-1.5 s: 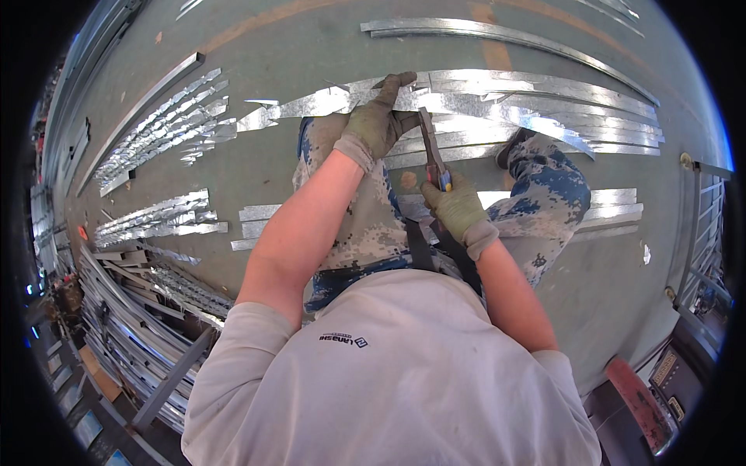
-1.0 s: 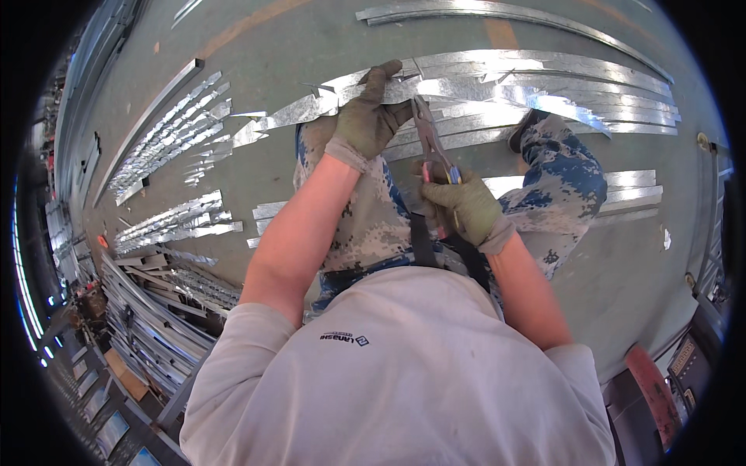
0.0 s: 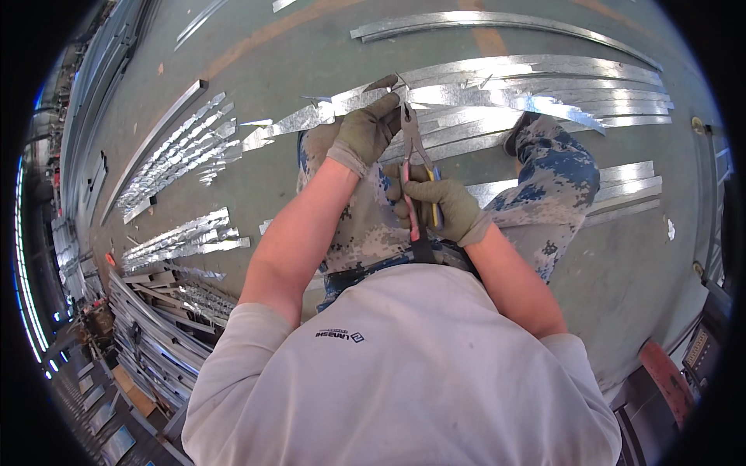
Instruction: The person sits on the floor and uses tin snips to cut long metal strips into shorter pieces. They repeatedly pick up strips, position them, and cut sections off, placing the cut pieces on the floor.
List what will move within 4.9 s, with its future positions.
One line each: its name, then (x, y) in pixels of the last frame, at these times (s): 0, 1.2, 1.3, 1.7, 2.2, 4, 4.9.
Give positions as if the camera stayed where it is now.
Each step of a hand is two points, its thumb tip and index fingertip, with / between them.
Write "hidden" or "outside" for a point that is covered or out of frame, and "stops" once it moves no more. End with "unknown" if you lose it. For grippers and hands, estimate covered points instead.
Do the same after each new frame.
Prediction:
pliers with red and blue handles: (416, 161) (427, 161) (427, 158) (431, 140) (429, 134) (494, 95) (475, 95)
long notched shiny metal strip: (392, 98) (395, 100) (393, 98) (390, 91) (390, 91) (326, 94) (353, 102)
left hand: (390, 97)/(394, 81) (393, 96)/(396, 81) (394, 94)/(396, 80) (396, 91)/(397, 75) (401, 89)/(409, 89) (325, 97)/(344, 88) (366, 78)/(391, 73)
right hand: (409, 186)/(392, 174) (410, 183)/(411, 168) (409, 182)/(413, 166) (423, 177)/(446, 151) (422, 178)/(448, 142) (495, 98)/(487, 71) (464, 112)/(456, 92)

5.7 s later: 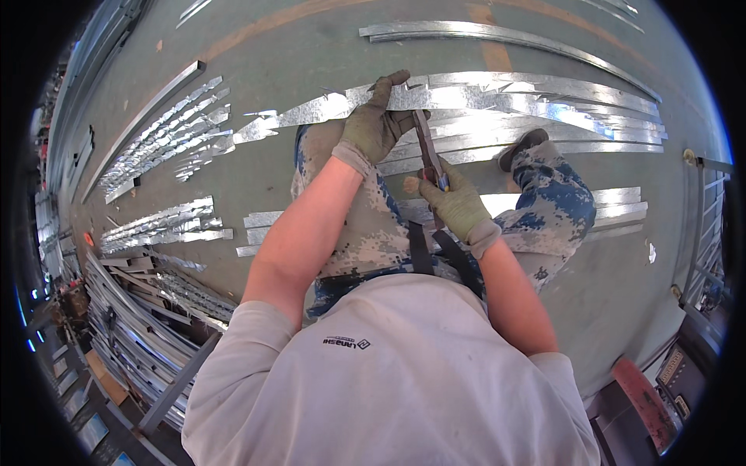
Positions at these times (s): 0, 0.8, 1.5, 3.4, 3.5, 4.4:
pliers with red and blue handles: (430, 157) (431, 155) (429, 156) (428, 174) (429, 175) (430, 164)
right hand: (420, 185)/(423, 169) (422, 172)/(433, 157) (421, 173)/(428, 164) (420, 185)/(398, 185) (420, 187)/(400, 186) (413, 184)/(416, 182)

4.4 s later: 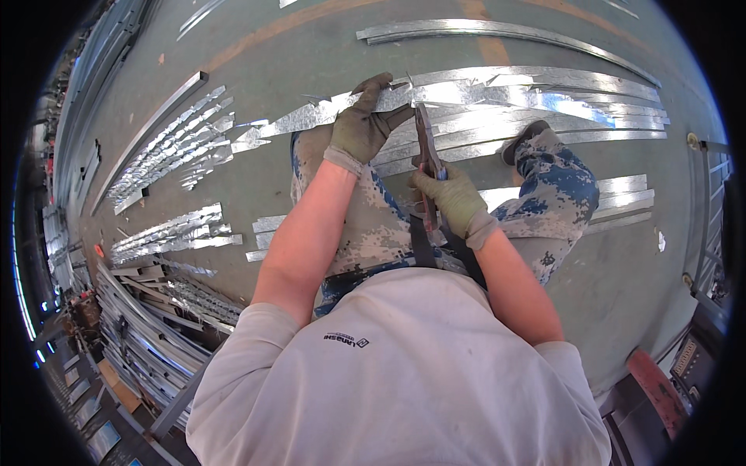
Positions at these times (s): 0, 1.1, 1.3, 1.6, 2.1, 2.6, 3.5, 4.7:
pliers with red and blue handles: (428, 157) (435, 140) (438, 123) (436, 125) (440, 123) (495, 168) (562, 119) (461, 159)
long notched shiny metal strip: (373, 100) (377, 93) (378, 87) (375, 92) (377, 91) (343, 99) (318, 119) (342, 109)
left hand: (369, 85)/(386, 78) (383, 79)/(396, 71) (387, 70)/(398, 62) (388, 74)/(396, 65) (391, 75)/(400, 65) (410, 103)/(407, 80) (357, 103)/(365, 86) (357, 82)/(392, 77)
right hand: (411, 178)/(415, 176) (426, 171)/(445, 154) (438, 161)/(458, 142) (436, 160)/(452, 148) (441, 161)/(463, 141) (488, 168)/(483, 153) (563, 104)/(553, 77) (448, 176)/(446, 155)

